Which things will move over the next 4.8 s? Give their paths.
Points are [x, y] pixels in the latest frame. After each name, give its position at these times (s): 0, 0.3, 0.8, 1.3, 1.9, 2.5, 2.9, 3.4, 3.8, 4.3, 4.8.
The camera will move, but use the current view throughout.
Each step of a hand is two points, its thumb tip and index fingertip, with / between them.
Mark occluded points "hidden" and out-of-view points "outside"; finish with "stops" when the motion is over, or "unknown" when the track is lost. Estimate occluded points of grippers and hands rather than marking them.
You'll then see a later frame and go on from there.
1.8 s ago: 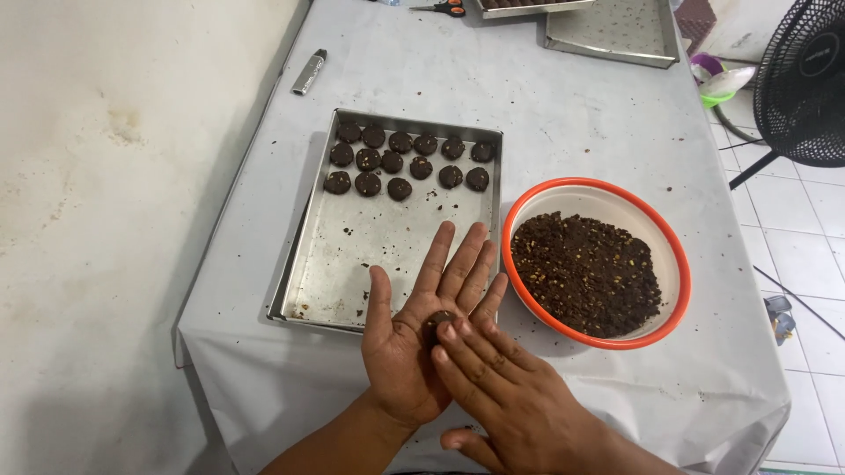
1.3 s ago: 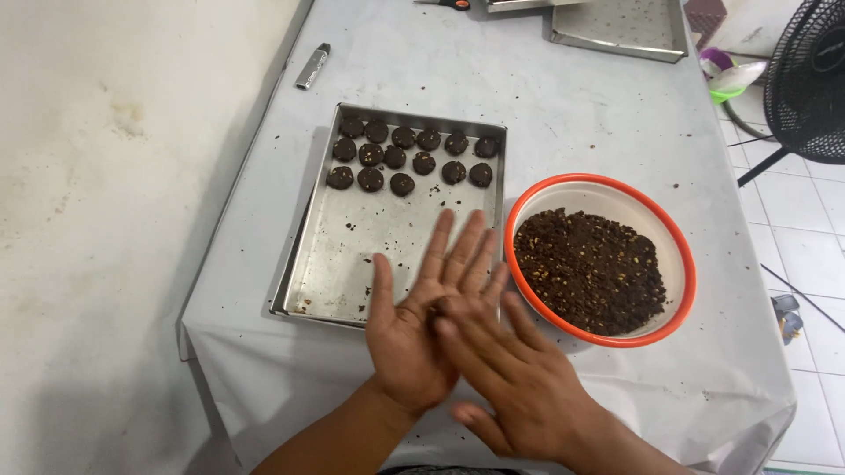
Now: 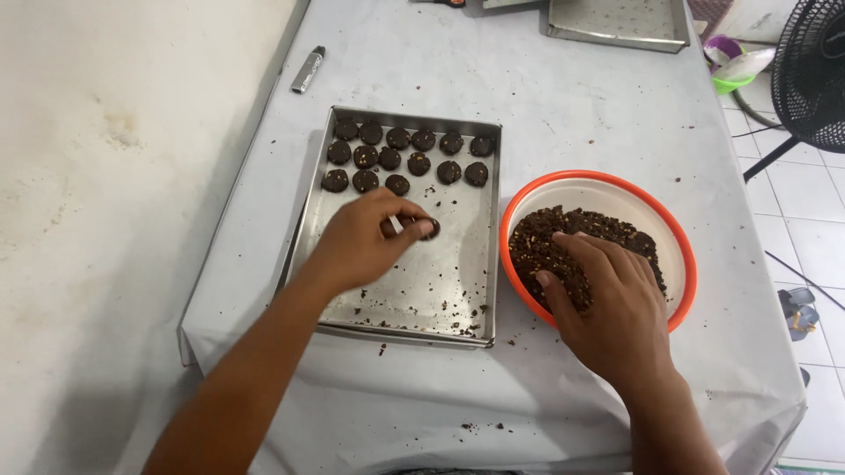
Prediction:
round chocolate nut cookie: [428, 228] [423, 194] [426, 189] stops
left hand: [430, 227]/[427, 223] [422, 187]/[421, 188] [427, 192]/[426, 176] [458, 209]/[455, 172] [439, 246]/[439, 224] [443, 257]/[444, 240] [444, 257]/[447, 243] [445, 262]/[449, 250] [459, 273]/[463, 263] stops
right hand: [547, 275]/[561, 239] [547, 275]/[557, 240] [546, 277]/[552, 246] [560, 279]/[552, 263] [558, 235]/[556, 217] [574, 236]/[586, 235] [577, 239]/[580, 231] [579, 254]/[588, 247] [610, 273]/[608, 251] [629, 267]/[613, 254] [639, 260]/[615, 260]

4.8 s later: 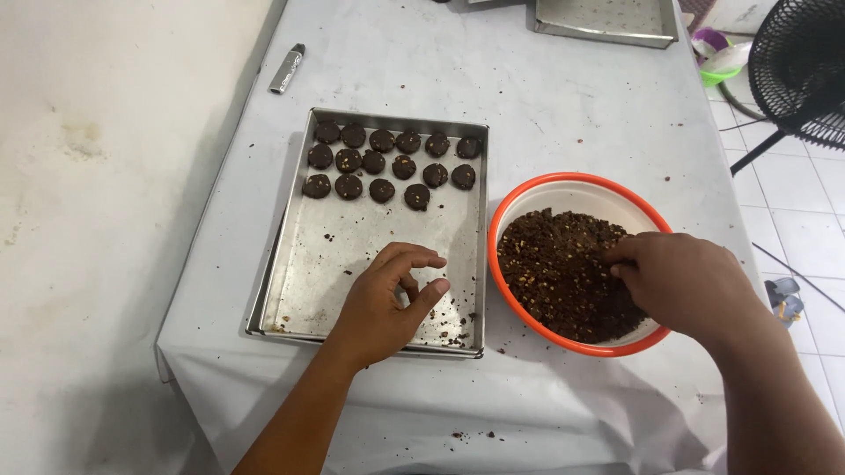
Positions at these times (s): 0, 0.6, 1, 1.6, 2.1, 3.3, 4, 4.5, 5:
right hand: [631, 266]/[606, 265] [637, 297]/[630, 304] [611, 252]/[594, 236] [584, 266]/[569, 254] [585, 263]/[571, 254] [574, 234]/[564, 259] [571, 234]/[579, 277] [620, 215]/[613, 273] [605, 217]/[577, 243]

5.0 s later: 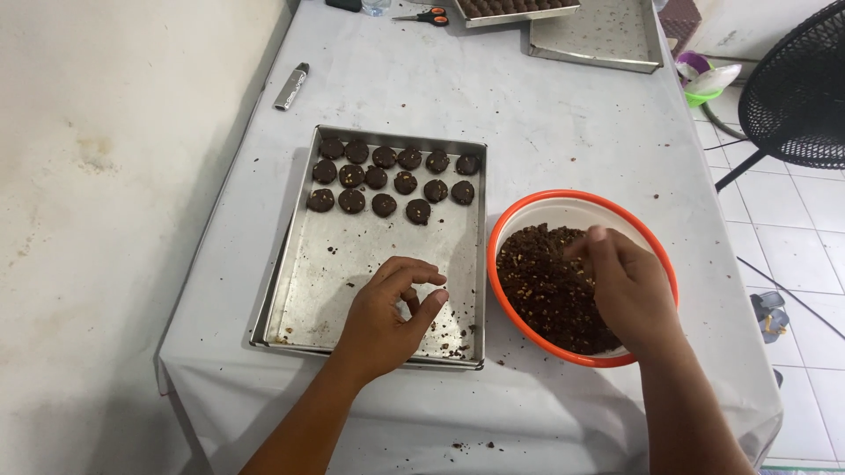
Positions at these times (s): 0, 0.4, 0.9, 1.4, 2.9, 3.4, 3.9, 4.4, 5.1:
round chocolate nut cookie: hidden hidden hidden hidden [412, 343] [414, 354] [416, 366] [415, 356] [414, 344]
left hand: [442, 295]/[444, 285] [440, 293]/[443, 285] [439, 290]/[440, 283] [437, 289]/[440, 280] [375, 286]/[422, 307] [367, 306]/[445, 282] [370, 304]/[452, 277] [375, 305]/[463, 275] [354, 281]/[436, 247]
right hand: [594, 228]/[569, 253] [578, 245]/[572, 282] [653, 236]/[618, 302] [556, 283]/[567, 263] [424, 415]/[412, 369] [426, 436]/[408, 379] [418, 450]/[417, 369] [418, 459]/[412, 383] [468, 396]/[490, 346]

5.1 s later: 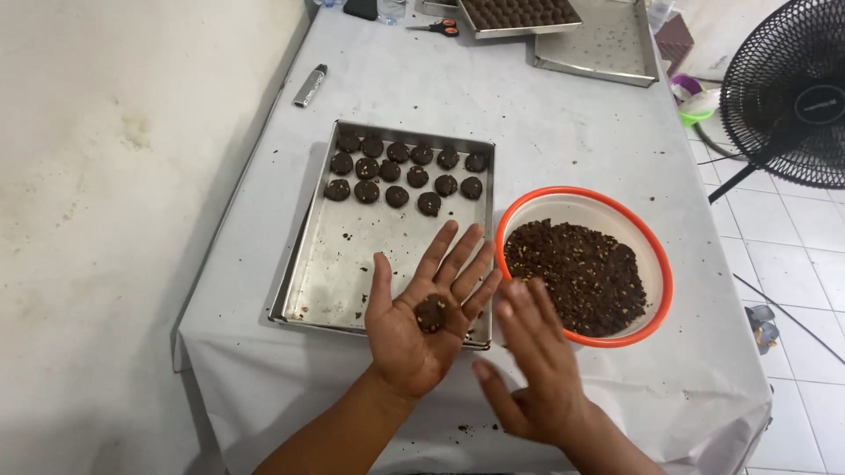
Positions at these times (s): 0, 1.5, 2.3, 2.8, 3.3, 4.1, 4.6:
round chocolate nut cookie: [432, 313] [475, 358] [457, 284] [365, 223] [460, 207] stops
left hand: [378, 253]/[455, 224] [464, 303]/[493, 270] [443, 300]/[441, 285] [359, 230]/[354, 222] [444, 208]/[435, 220] [454, 230]/[452, 216] [482, 237]/[488, 217]
right hand: [481, 362]/[506, 309] [476, 373]/[492, 348] [541, 329]/[548, 302] [591, 323]/[590, 311] [565, 340]/[559, 334] [594, 297]/[585, 292] [605, 262]/[594, 241]

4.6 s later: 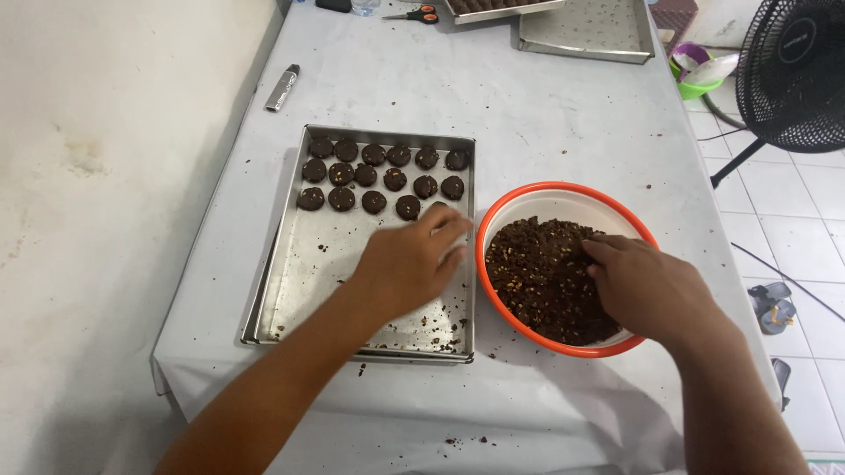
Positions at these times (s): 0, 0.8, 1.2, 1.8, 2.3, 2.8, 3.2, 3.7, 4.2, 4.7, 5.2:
lump of crumbly chocolate nut dough: hidden hidden hidden hidden hidden hidden hidden hidden hidden [563, 266] [509, 276]
left hand: [461, 249]/[468, 225] [581, 269]/[579, 261] [576, 266]/[575, 260] [567, 256]/[573, 246] [560, 256]/[569, 242] [554, 257]/[566, 239] [553, 257]/[564, 242] [553, 257]/[563, 240] [556, 260]/[565, 244] [558, 235]/[560, 220] [475, 215]/[533, 229]
right hand: [596, 267]/[585, 243] [582, 259]/[580, 244] [579, 257]/[582, 260] [585, 259]/[580, 273] [564, 263]/[564, 257] [564, 270]/[570, 267] [566, 270]/[567, 264] [580, 288]/[572, 262] [596, 308]/[574, 299] [558, 278]/[560, 250] [506, 293]/[506, 277]

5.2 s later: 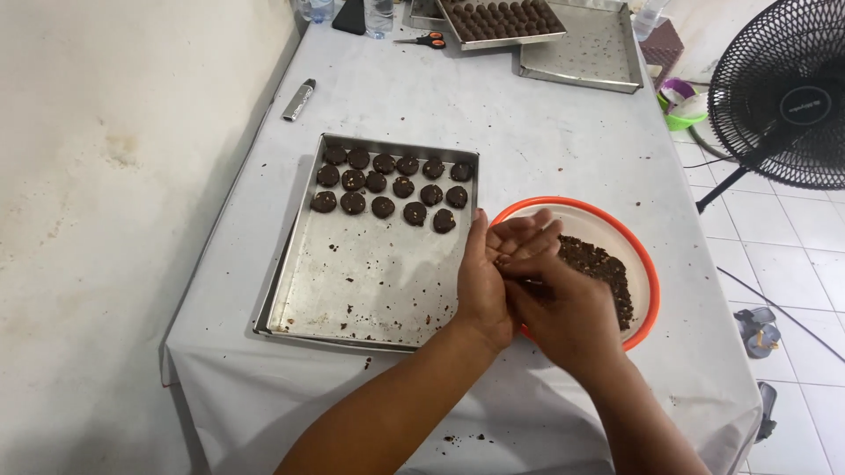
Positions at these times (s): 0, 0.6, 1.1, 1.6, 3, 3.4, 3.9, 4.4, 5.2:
lump of crumbly chocolate nut dough: [508, 268] [521, 254] [517, 248] hidden hidden hidden hidden hidden hidden
left hand: [478, 212]/[530, 226] [471, 211]/[516, 231] [476, 213]/[520, 229] [514, 182]/[516, 234] [530, 192]/[543, 233] [531, 197]/[554, 231] [544, 200]/[573, 243] [511, 193]/[549, 246] [502, 193]/[537, 255]
right hand: [505, 284]/[505, 268] [533, 264]/[532, 253] [551, 265]/[530, 250] [577, 253]/[570, 245] [540, 286]/[560, 232] [550, 273]/[549, 243] [552, 266]/[556, 245] [583, 274]/[580, 240] [563, 262]/[565, 236]

